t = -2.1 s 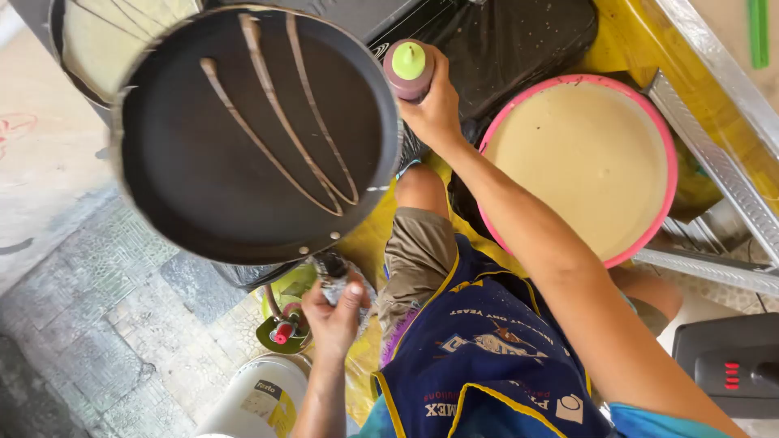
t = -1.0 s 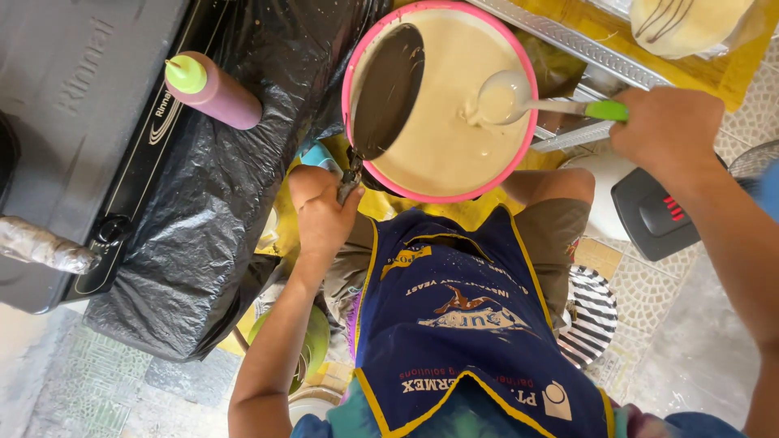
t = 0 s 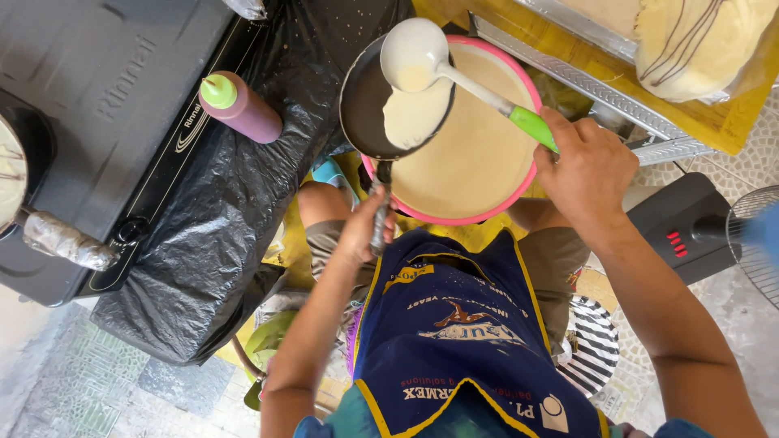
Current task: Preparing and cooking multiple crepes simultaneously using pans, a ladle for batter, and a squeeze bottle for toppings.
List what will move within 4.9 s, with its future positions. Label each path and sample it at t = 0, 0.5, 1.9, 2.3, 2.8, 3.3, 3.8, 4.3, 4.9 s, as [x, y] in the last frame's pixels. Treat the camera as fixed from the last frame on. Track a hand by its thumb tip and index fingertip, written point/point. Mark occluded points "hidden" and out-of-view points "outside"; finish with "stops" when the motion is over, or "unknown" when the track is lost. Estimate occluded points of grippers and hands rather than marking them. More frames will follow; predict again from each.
black crepe pan with wrapped handle: [396, 97] [458, 91] [427, 106] [463, 120] [458, 123] [460, 116] [385, 133] [11, 129] outside
black crepe pan with wrapped handle: [7, 173] [7, 173] [7, 173] [7, 173] [7, 173] [7, 173] [7, 173] [52, 41] outside
ladle with green handle: [481, 92] [483, 132] [547, 157] [518, 186] [505, 203] [501, 220] [506, 220] stops
left hand: [381, 188]/[395, 205] [433, 168]/[438, 193] [387, 200]/[363, 208] [386, 196]/[360, 191] [391, 194]/[367, 184] [398, 197]/[385, 204] [353, 175]/[356, 190] [125, 213]/[163, 220] [38, 229]/[83, 224]
right hand: [550, 144]/[546, 111] [544, 185]/[545, 155] [584, 198]/[592, 183] [555, 220]/[555, 202] [531, 227]/[527, 211] [474, 224]/[497, 209] [73, 235]/[106, 226] outside [590, 148]/[541, 137]

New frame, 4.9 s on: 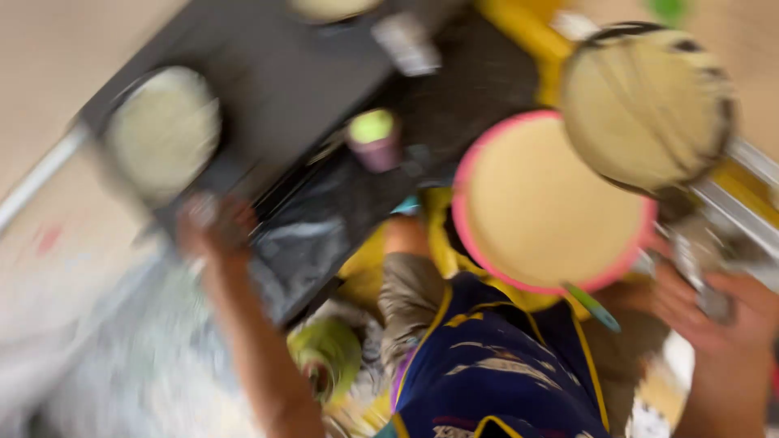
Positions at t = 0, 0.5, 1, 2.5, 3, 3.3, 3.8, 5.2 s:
black crepe pan with wrapped handle: [162, 134] hidden hidden hidden hidden hidden hidden [298, 211]
black crepe pan with wrapped handle: [648, 107] outside outside [520, 221] [570, 245] [539, 226] [309, 213] [506, 181]
ladle with green handle: [587, 304] [587, 304] [587, 304] [587, 304] [587, 304] [587, 304] hidden [670, 268]
squeeze bottle with green cap: [375, 140] [375, 140] [375, 140] [607, 290] [669, 303] [661, 263] [410, 138] [394, 146]
right hand: [712, 277]/[657, 250] outside outside [545, 289]/[586, 263] [610, 288]/[657, 279] [616, 245]/[651, 230] [397, 159]/[414, 118] [749, 325]/[732, 291]

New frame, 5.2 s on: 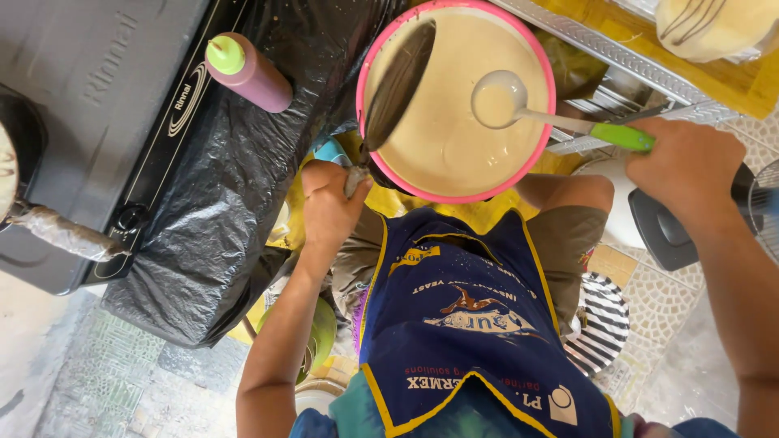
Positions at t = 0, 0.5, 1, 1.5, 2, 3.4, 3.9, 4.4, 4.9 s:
black crepe pan with wrapped handle: [399, 85] [403, 63] [403, 59] [473, 107] [484, 101] [466, 117] [472, 113] [455, 90] [396, 26]
ladle with green handle: [562, 123] [503, 83] [499, 79] [522, 96] [568, 105] [525, 163] [504, 190] [512, 194] [520, 199]
left hand: [367, 185]/[347, 185] [386, 146]/[389, 171] [408, 175]/[422, 181] [440, 162]/[440, 188] [441, 198]/[437, 210] [398, 179]/[379, 174] [400, 190]/[381, 177] [400, 185]/[382, 171] [395, 137]/[396, 154]
right hand: [643, 157]/[626, 129] [590, 136]/[575, 98] [598, 143]/[574, 99] [584, 160]/[586, 121] [623, 172]/[634, 137] [556, 196]/[552, 177] [513, 203]/[510, 187] [419, 164]/[407, 147] outside

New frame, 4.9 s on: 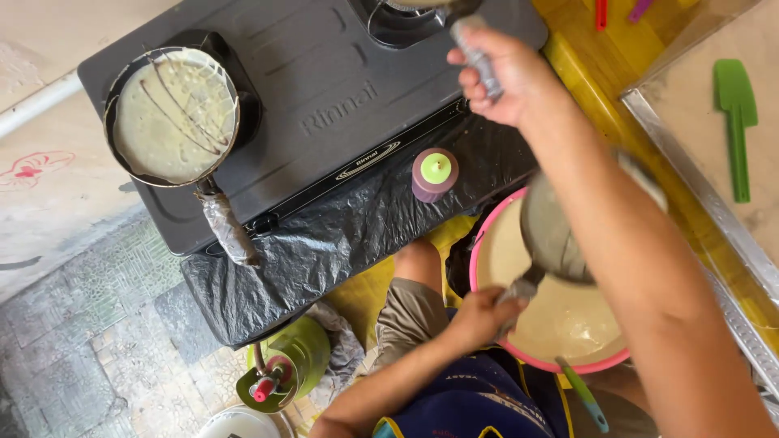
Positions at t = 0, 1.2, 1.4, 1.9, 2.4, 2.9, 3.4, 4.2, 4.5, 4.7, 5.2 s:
black crepe pan with wrapped handle: [578, 219] outside stops
black crepe pan with wrapped handle: [424, 5] outside outside outside [284, 201] [410, 229] [623, 374] [317, 227] [363, 250] [487, 277] [558, 296]
ladle with green handle: [579, 389] [579, 389] [579, 389] [579, 389] [579, 389] [579, 389] [579, 389] [579, 389] [601, 387] [617, 385] [665, 380]
squeeze bottle with green cap: [433, 175] [433, 175] [433, 175] [433, 175] [433, 175] [582, 262] outside [500, 211] [438, 174] stops
left hand: [524, 303]/[513, 314] [545, 280]/[558, 309] [506, 292]/[517, 309] [666, 349]/[663, 321] [367, 356]/[362, 337] [394, 343]/[383, 358] [524, 406]/[510, 404] [361, 362]/[357, 366] [380, 385]/[370, 392] [431, 374]/[414, 370] [473, 342]/[449, 333]
right hand: [462, 36]/[454, 60] outside outside outside [444, 232]/[493, 191] [561, 267]/[617, 228] outside/[656, 398] [472, 229]/[522, 187] [443, 189]/[477, 156] [530, 329]/[544, 301] [685, 404]/[684, 405]

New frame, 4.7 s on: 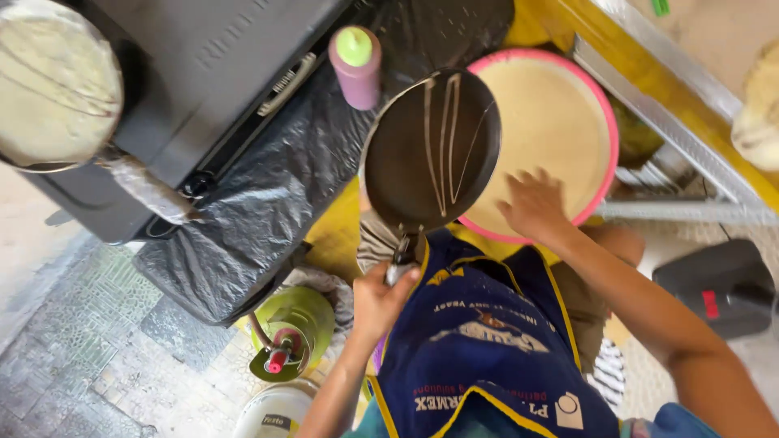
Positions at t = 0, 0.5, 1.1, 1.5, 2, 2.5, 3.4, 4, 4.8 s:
black crepe pan with wrapped handle: [432, 151] [493, 147] [513, 125] [502, 104] [495, 106] [549, 165] [578, 152] [577, 130] [552, 144]
ladle with green handle: [589, 228] [624, 200] [613, 191] [612, 144] [593, 155] [598, 165] [653, 153] [664, 187] [664, 183]
left hand: [414, 272]/[398, 276] [447, 232]/[423, 234] [463, 194]/[447, 211] [465, 177]/[450, 196] [480, 220]/[474, 228] [505, 200]/[489, 220] [522, 260]/[512, 263] [505, 234]/[491, 241] [490, 215]/[475, 227]
right hand: [497, 205]/[504, 177] [647, 216]/[646, 217] [685, 248]/[679, 219] [661, 220]/[671, 183] [666, 240]/[667, 203] [647, 238]/[658, 205] [697, 241]/[711, 198] [739, 279]/[753, 249] [697, 259]/[715, 235]

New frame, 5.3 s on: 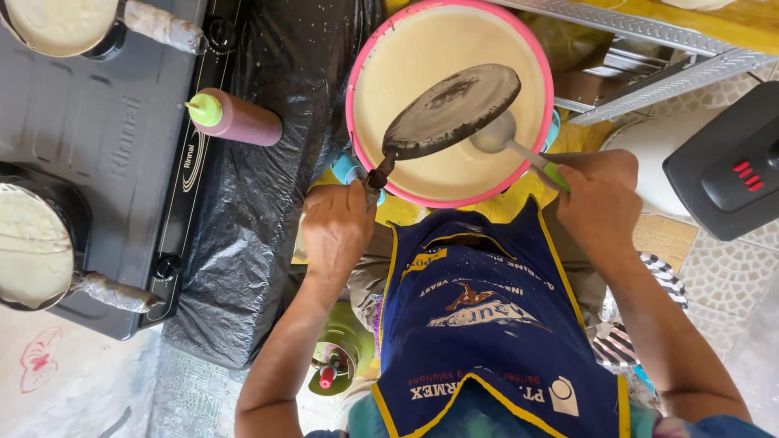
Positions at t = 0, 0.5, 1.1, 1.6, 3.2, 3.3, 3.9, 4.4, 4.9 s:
black crepe pan with wrapped handle: [24, 246] [24, 246] [24, 246] outside outside outside [160, 278] [269, 191] [464, 153]
black crepe pan with wrapped handle: [452, 112] [432, 94] [406, 139] [191, 149] hidden hidden [38, 250] stops
ladle with green handle: [526, 153] [511, 179] [532, 185] stops
squeeze bottle with green cap: [236, 118] [236, 118] [236, 118] [236, 118] [236, 118] [236, 118] [236, 118] [384, 66] [559, 174]
left hand: [375, 192]/[356, 186] [382, 192]/[360, 189] [379, 212]/[394, 211] [252, 283]/[263, 264] unknown
right hand: [566, 191]/[562, 169] [530, 194]/[525, 178] [249, 276]/[234, 271] outside outside outside [275, 174]/[280, 108] [374, 95]/[375, 54] [504, 196]/[536, 144]

